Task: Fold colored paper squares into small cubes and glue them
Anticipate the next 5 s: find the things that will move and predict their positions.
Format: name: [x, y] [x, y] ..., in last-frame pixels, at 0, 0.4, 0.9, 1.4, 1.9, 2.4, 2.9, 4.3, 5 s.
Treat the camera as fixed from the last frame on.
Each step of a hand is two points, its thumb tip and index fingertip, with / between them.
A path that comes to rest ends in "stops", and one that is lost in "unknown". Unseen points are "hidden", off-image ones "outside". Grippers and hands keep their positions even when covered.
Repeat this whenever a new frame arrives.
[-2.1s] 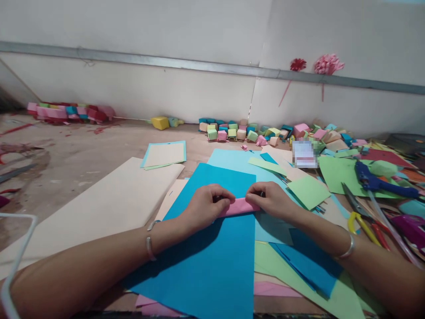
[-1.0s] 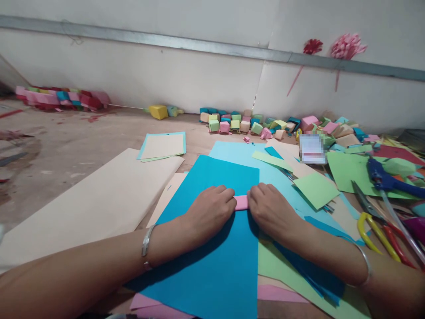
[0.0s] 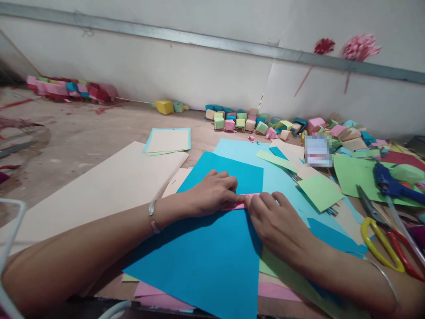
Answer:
pink folded paper square: [242, 201] [244, 202] [244, 201] [244, 201] [242, 201] [239, 203] [241, 200] [234, 194] [233, 195]
left hand: [238, 204]/[241, 204] [234, 206]/[243, 203] [234, 206]/[244, 203] [233, 206]/[243, 203] [226, 201]/[238, 206] [224, 201]/[243, 205] [229, 198]/[246, 198] [236, 196]/[241, 162] [229, 185]/[231, 173]
right hand: [259, 210]/[251, 203] [254, 218]/[252, 219] [257, 222]/[248, 217] [244, 223]/[237, 217] [238, 224]/[226, 214] [269, 205]/[262, 205] [260, 199]/[253, 188] [251, 198]/[237, 194] [256, 193]/[249, 194]

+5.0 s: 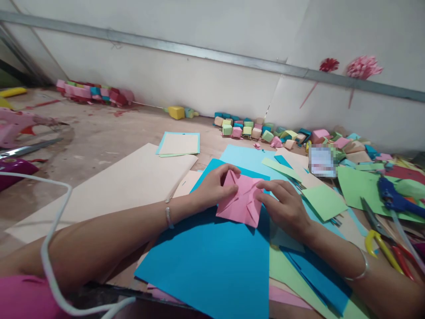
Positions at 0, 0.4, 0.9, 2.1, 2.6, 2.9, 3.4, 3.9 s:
left hand: [237, 189]/[239, 177] [234, 187]/[231, 190] [237, 200]/[243, 194] [231, 233]/[234, 199] [231, 206]/[229, 211] [232, 200]/[231, 206] [232, 197]/[236, 192] [231, 197]/[238, 185]
right hand: [263, 197]/[256, 198] [261, 201]/[251, 203] [255, 205]/[243, 202] [252, 214]/[248, 217] [253, 208]/[248, 208] [252, 201]/[252, 208] [253, 203]/[256, 209] [251, 203]/[250, 189]

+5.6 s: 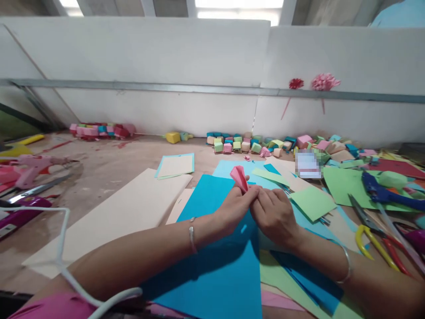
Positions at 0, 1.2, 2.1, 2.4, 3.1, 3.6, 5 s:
pink folded paper square: [241, 182] [245, 197] [249, 200] [253, 197] [253, 198] [255, 202] [251, 206]
left hand: [259, 186]/[262, 191] [247, 196]/[247, 204] [249, 203]/[252, 205] [257, 200]/[254, 198] [257, 198]/[258, 193] [256, 195]/[256, 197] [259, 193]/[254, 197]
right hand: [254, 202]/[251, 200] [261, 197]/[251, 195] [259, 199]/[258, 204] [259, 197]/[256, 201] [261, 199]/[259, 204] [258, 202]/[259, 194] [260, 195]/[259, 197]

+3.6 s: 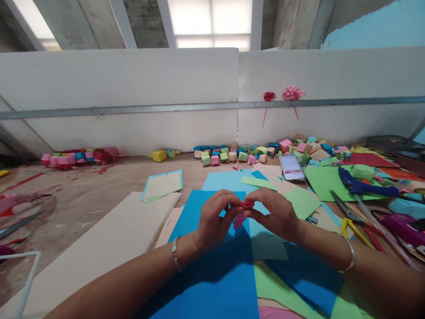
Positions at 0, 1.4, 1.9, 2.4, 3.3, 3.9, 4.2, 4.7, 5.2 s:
pink folded paper square: [242, 214] [239, 218] [239, 220] [239, 228] [231, 193] [236, 200] [238, 206] stops
right hand: [245, 213]/[245, 204] [246, 205]/[247, 208] [248, 206]/[249, 210] [246, 207]/[249, 212] [238, 211]/[246, 215] [246, 212]/[246, 191] [247, 209]/[244, 207] [250, 209]/[248, 212] [248, 208]/[247, 212]

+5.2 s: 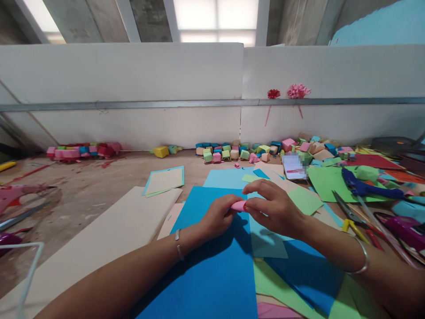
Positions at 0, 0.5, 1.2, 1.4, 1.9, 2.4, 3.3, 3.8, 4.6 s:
pink folded paper square: [240, 206] [241, 207] [240, 205] [240, 203] [240, 202] [239, 204] [241, 205] [241, 206] [239, 225]
left hand: [237, 209]/[243, 210] [240, 211]/[245, 215] [243, 211]/[245, 217] [245, 211]/[247, 215] [244, 212]/[246, 219] [248, 210]/[247, 219] [247, 211]/[250, 218] [247, 211]/[248, 218] [246, 198]/[243, 206]
right hand: [250, 206]/[248, 209] [250, 204]/[251, 211] [250, 202]/[245, 204] [249, 203]/[246, 196] [250, 202]/[249, 198] [250, 204]/[246, 203] [249, 204]/[252, 204] [251, 203]/[254, 206] [250, 207]/[253, 209]

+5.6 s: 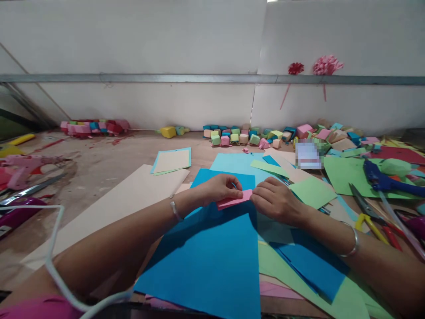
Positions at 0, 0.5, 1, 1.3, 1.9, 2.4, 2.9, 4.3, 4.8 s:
left hand: [246, 197]/[241, 194] [229, 208]/[227, 213] [226, 209]/[223, 218] [226, 215]/[227, 219] [213, 226]/[215, 235] [240, 240]/[229, 214] [240, 240]/[228, 213] [242, 230]/[220, 216] [240, 232]/[219, 216]
right hand: [255, 200]/[255, 205] [250, 203]/[255, 210] [244, 206]/[252, 212] [244, 213]/[243, 212] [256, 211]/[261, 217] [255, 211]/[259, 216] [236, 212]/[231, 197] [247, 217]/[257, 208] [236, 220]/[241, 206]

